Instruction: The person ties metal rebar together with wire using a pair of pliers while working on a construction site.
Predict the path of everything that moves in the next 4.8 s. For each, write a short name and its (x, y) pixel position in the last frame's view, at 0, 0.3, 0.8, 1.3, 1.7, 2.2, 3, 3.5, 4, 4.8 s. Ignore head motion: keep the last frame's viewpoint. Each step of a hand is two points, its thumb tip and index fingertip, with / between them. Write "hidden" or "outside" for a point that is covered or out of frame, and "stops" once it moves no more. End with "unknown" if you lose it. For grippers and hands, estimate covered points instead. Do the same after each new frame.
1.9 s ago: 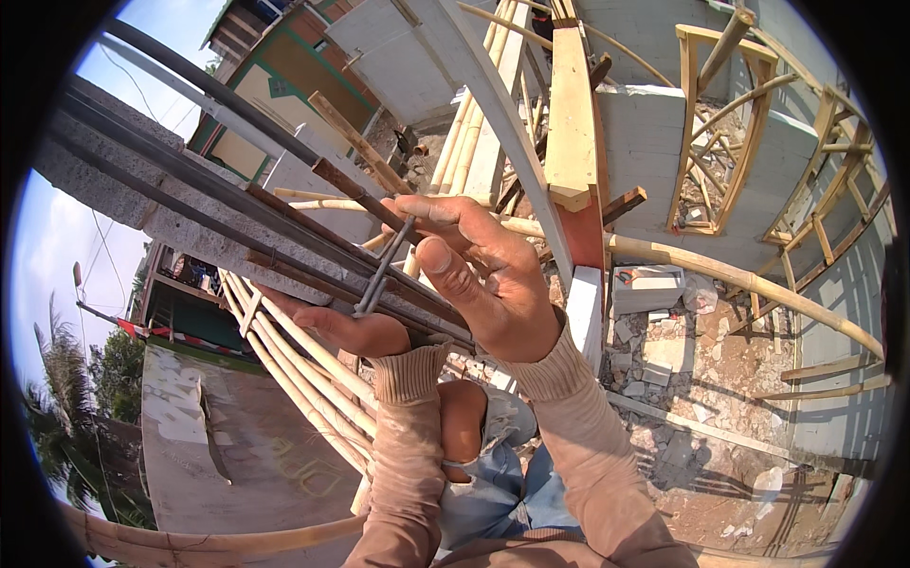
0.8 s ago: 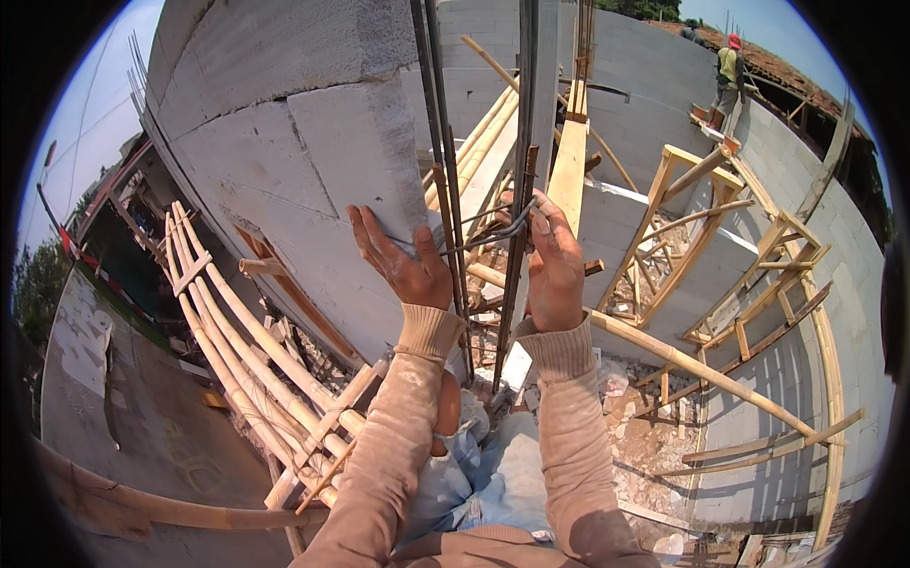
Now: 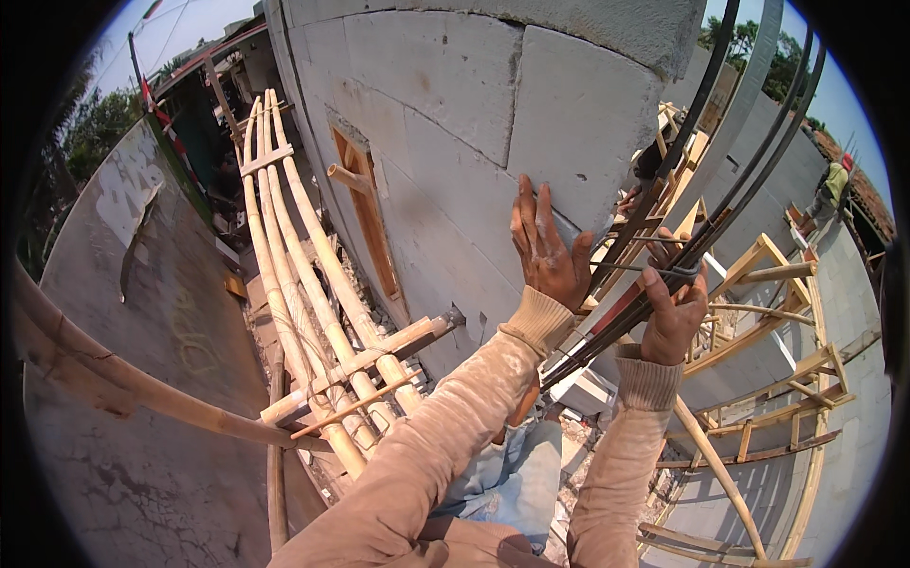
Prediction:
left hand: (589, 232)/(541, 189) (566, 242)/(528, 206) (581, 272)/(593, 253) (607, 259)/(613, 257) (603, 260)/(608, 262) (585, 274)/(582, 253) (586, 248)/(536, 195) (581, 247)/(567, 201) (586, 273)/(597, 259) (576, 288)/(587, 269)
right hand: (644, 271)/(683, 237) (643, 271)/(681, 237) (642, 272)/(681, 237) (636, 270)/(674, 236) (632, 272)/(670, 237) (629, 273)/(672, 238) (630, 264)/(672, 243) (639, 264)/(676, 241) (686, 261)/(688, 229) (627, 264)/(673, 236)

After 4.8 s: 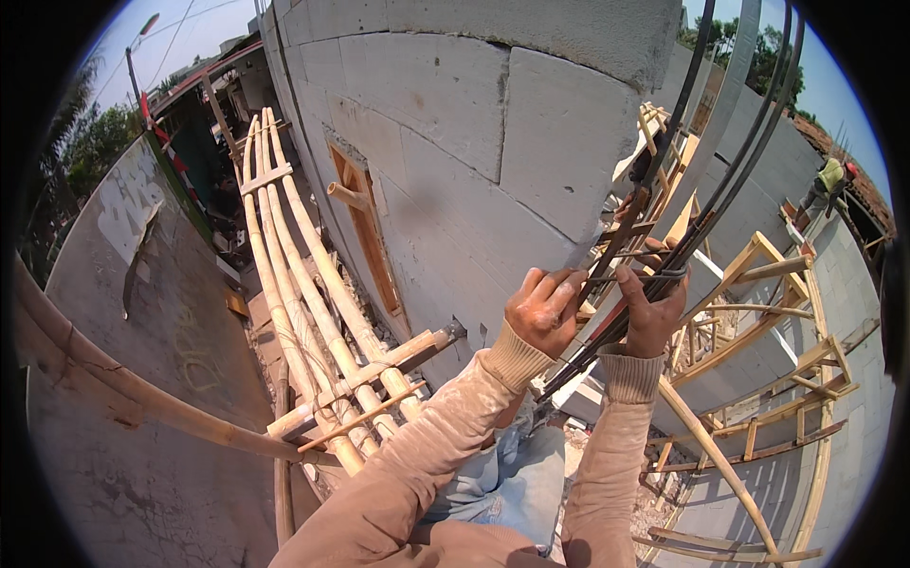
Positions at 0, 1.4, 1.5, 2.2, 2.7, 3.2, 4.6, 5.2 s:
rectangular steel rebar stirrup: (630, 268) (647, 268) (648, 266) (635, 268) (636, 261) (632, 262) (656, 288) (639, 276)
left hand: (570, 295)/(579, 276) (579, 283)/(569, 252) (581, 287)/(578, 253) (587, 286)/(585, 248) (587, 283)/(586, 253) (587, 283)/(585, 247) (617, 300)/(618, 257) (595, 285)/(596, 259)
right hand: (617, 269)/(661, 240) (662, 272)/(630, 244) (672, 268)/(633, 243) (645, 255)/(655, 234) (613, 256)/(639, 236) (612, 259)/(647, 231) (646, 285)/(679, 254) (613, 305)/(671, 264)

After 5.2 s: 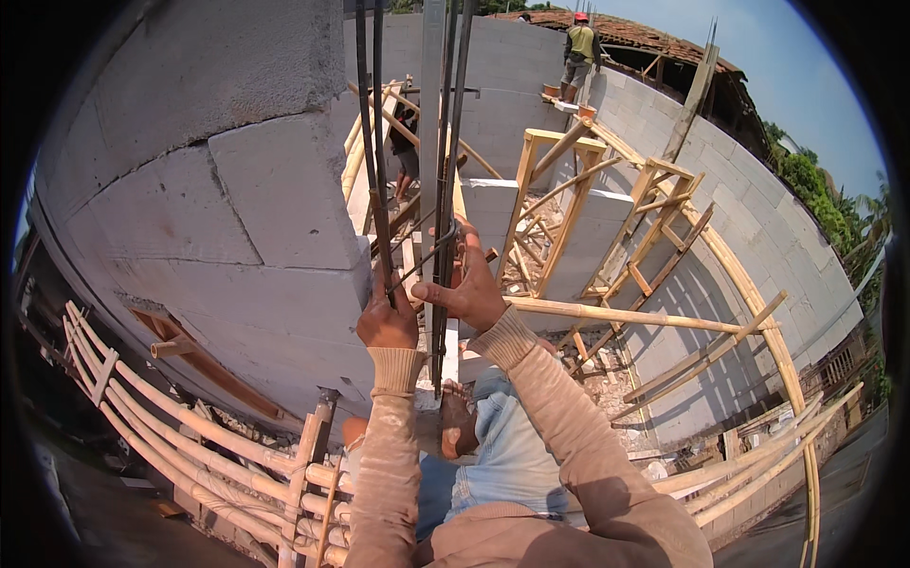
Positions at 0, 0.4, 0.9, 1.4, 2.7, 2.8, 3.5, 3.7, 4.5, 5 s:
thin piece of tie wire: hidden hidden hidden hidden (378, 435) (386, 432) (350, 483) (365, 544) hidden hidden
left hand: (398, 283)/(384, 262) (385, 291)/(370, 280) (399, 296)/(371, 274) (376, 470)/(358, 461) (372, 436)/(371, 435) (380, 427)/(378, 425) (341, 498)/(341, 496) (355, 546)/(359, 546) (327, 538)/(320, 540) (312, 545)/(308, 544)
right hand: (417, 293)/(448, 219) (470, 318)/(482, 298) (496, 335)/(505, 322) (504, 339)/(505, 332) (393, 443)/(376, 413) (397, 435)/(379, 406) (416, 451)/(416, 437) (424, 458)/(424, 446) (435, 452)/(433, 443) (434, 452)/(434, 443)

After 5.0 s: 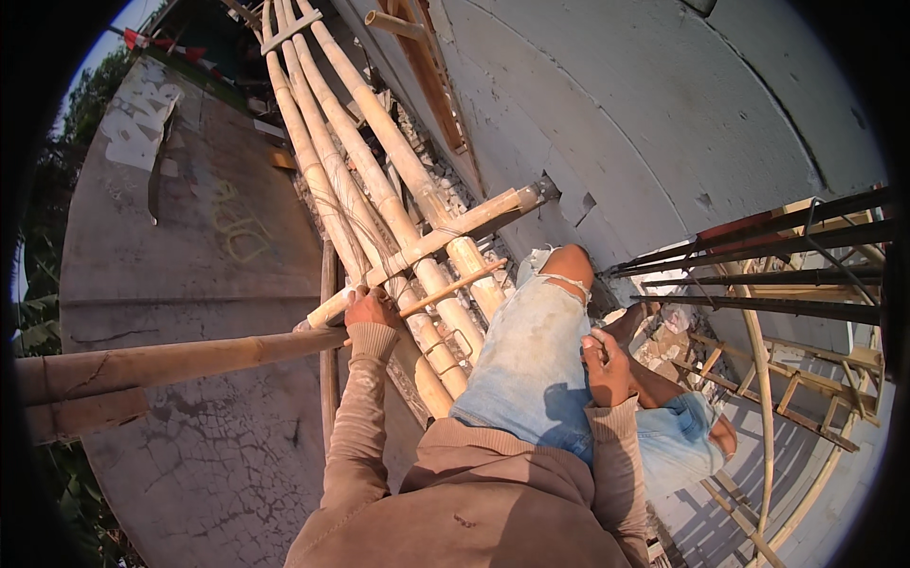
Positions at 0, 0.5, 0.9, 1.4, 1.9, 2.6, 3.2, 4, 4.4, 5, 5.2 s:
thin piece of tie wire: hidden hidden hidden hidden hidden hidden (645, 359) (685, 416) (735, 431) (748, 438) (730, 433)
left hand: (386, 303)/(383, 299) (396, 286)/(390, 272) (411, 289)/(406, 273) (426, 280)/(425, 272) (447, 271)/(447, 263) (524, 259)/(525, 252) (400, 271)/(398, 260) (627, 442)/(652, 421) (611, 410)/(625, 403) (577, 401)/(585, 408) (599, 406)/(615, 408)
right hand: (586, 345)/(592, 334) (448, 293)/(453, 279) (427, 275)/(424, 281) (409, 285)/(417, 286) (408, 280)/(419, 283) (521, 276)/(519, 281) (634, 376)/(622, 380) (683, 412)/(696, 406) (752, 429)/(763, 431) (764, 443)/(774, 445) (705, 416)/(733, 402)

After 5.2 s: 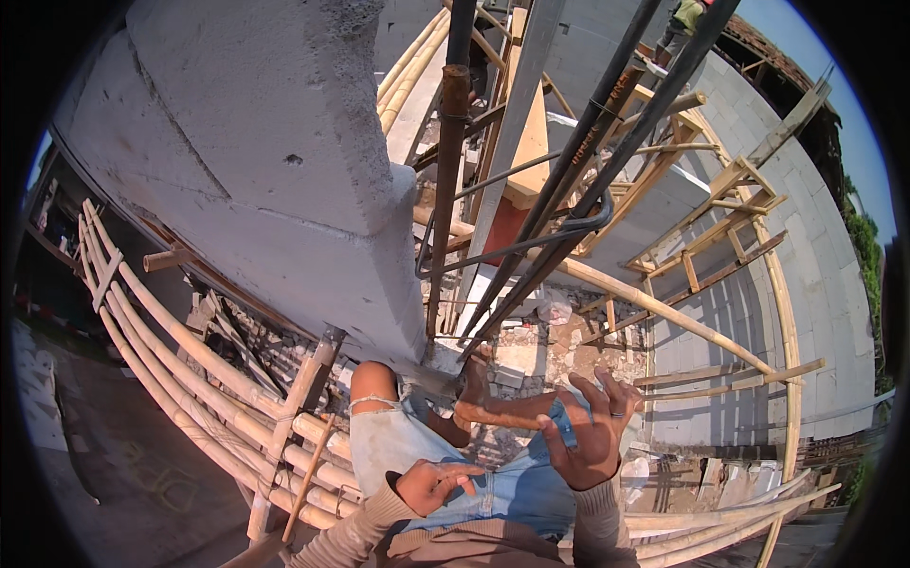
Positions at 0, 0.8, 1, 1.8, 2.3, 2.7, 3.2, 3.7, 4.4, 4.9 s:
rectangular steel rebar stirrup: (512, 223) (512, 223) (512, 223) (512, 223) (540, 194) (535, 189) (528, 186) (526, 187) (536, 181) (534, 191)
thin piece of tie wire: (608, 399) (486, 457) (493, 447) (606, 385) (599, 259) (567, 222) (561, 218) (560, 208) (560, 205) (563, 215)
left hand: (465, 476)/(482, 467) (482, 459)/(484, 452) (478, 455)/(485, 444) (531, 348)/(534, 304) (547, 199)/(536, 177) (547, 208)/(543, 196) (542, 215)/(524, 194) (551, 218)/(532, 175) (547, 217)/(539, 196) (541, 224)/(536, 194)
right hand: (553, 420)/(567, 391) (500, 462)/(499, 454) (504, 458)/(504, 448) (610, 395)/(614, 384) (617, 279)/(611, 268) (591, 249)/(583, 232) (592, 237)/(585, 221) (579, 211)/(568, 204) (583, 215)/(576, 192) (593, 232)/(587, 217)

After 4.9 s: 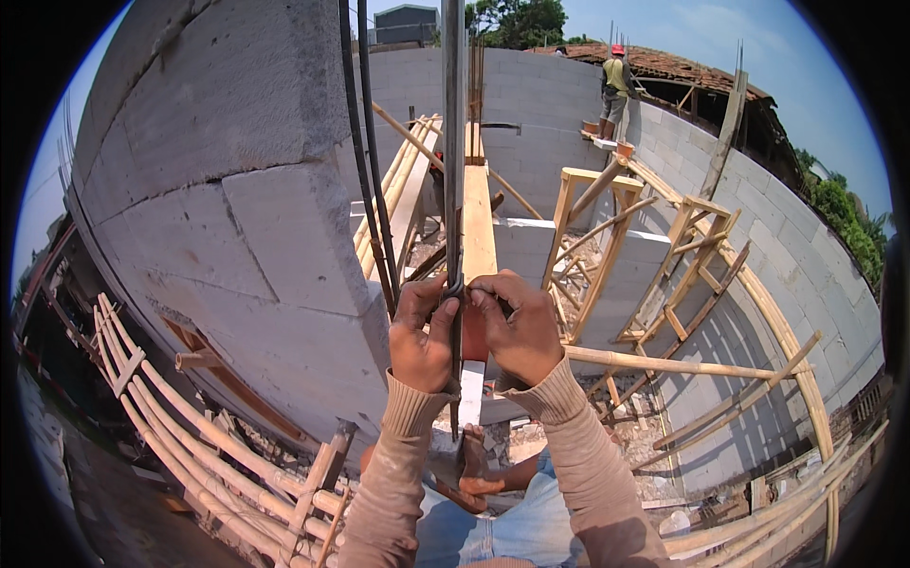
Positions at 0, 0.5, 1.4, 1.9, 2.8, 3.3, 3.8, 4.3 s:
thin piece of tie wire: (464, 293) (444, 300) (454, 291) (454, 291) (463, 299) (458, 306) (480, 297) (473, 287)
right hand: (483, 297)/(478, 290) (449, 314)/(469, 302) (462, 300)/(473, 302) (461, 298)/(474, 305) (481, 318)/(474, 303) (457, 328)/(453, 321) (500, 300)/(498, 288) (482, 286)/(476, 282)

